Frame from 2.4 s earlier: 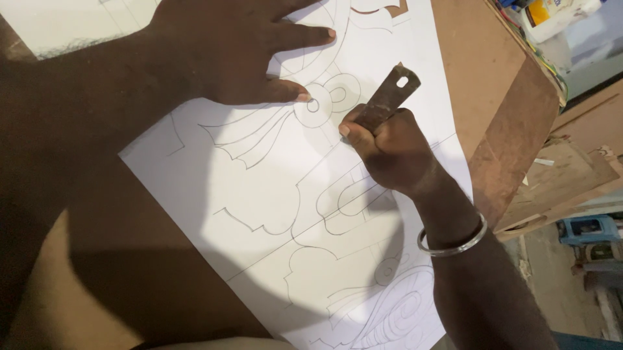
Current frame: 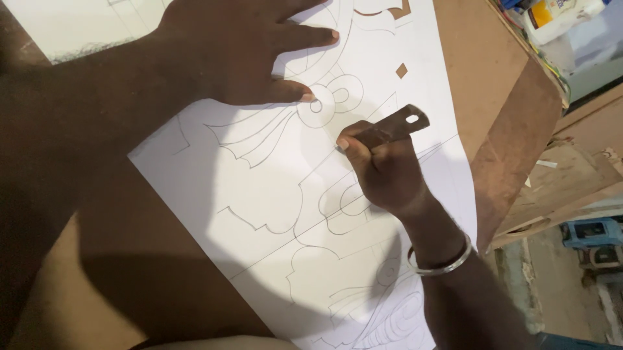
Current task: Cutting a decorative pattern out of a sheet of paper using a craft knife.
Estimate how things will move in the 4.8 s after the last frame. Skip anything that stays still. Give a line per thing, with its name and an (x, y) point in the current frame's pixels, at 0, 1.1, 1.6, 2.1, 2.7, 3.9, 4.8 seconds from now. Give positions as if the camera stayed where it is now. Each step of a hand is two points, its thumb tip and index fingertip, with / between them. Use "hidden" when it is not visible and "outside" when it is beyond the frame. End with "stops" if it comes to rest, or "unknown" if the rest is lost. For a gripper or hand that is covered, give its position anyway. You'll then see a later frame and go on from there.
flat metal craft knife: (385, 130) (480, 160) (478, 143) (478, 145) (438, 137) (416, 118) (416, 114)
white paper sheet with drawn pattern: (310, 126) (304, 176) (301, 187) (302, 187) (307, 162) stops
left hand: (308, 102)/(327, 32) (312, 240)/(319, 184) (313, 205)/(326, 152) (315, 208)/(325, 161) (293, 170)/(327, 133) (302, 169)/(335, 129) (303, 168)/(334, 127)
right hand: (343, 141)/(342, 149) (449, 138)/(443, 128) (449, 120)/(438, 113) (449, 122)/(440, 116) (390, 135)/(380, 131) (372, 119)/(374, 134) (376, 123)/(374, 129)

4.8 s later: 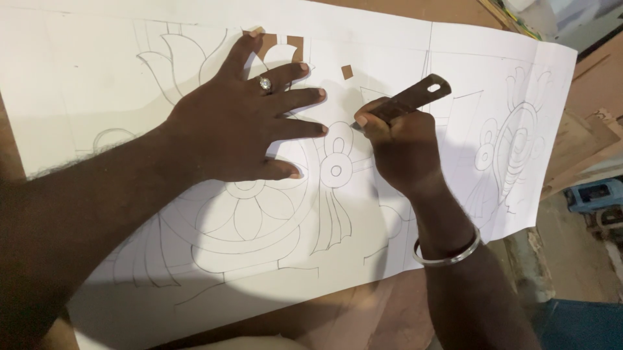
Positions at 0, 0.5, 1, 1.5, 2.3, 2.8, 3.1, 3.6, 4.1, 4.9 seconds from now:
flat metal craft knife: (402, 104) (404, 107) (409, 107) (411, 108) (410, 116) (408, 124) (407, 126) (405, 132) (403, 131) (396, 141)
left hand: (295, 179)/(320, 130) (293, 178)/(320, 130) (294, 177)/(319, 129) (295, 176)/(318, 129) (293, 176)/(314, 126) (292, 173)/(313, 123) (290, 172)/(311, 122) stops
right hand: (363, 119)/(362, 125) (363, 119)/(362, 123) (366, 119)/(363, 122) (368, 119)/(363, 122) (367, 122)/(362, 127) (366, 129)/(358, 133) (365, 132)/(356, 138) (362, 136)/(354, 145) (361, 138)/(353, 148) (355, 144)/(352, 144)

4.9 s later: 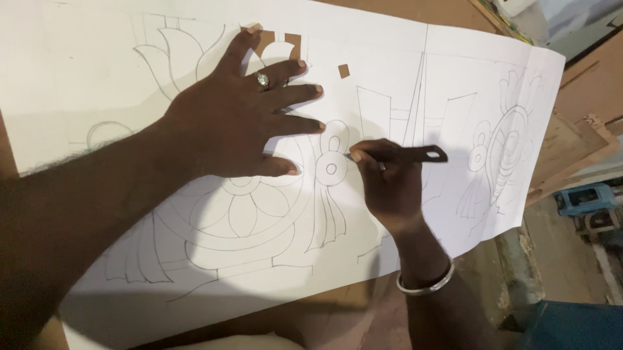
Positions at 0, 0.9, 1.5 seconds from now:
flat metal craft knife: (398, 155) (395, 142) (416, 194)
right hand: (357, 154)/(355, 153) (358, 150)/(354, 153) (378, 173)/(374, 169)

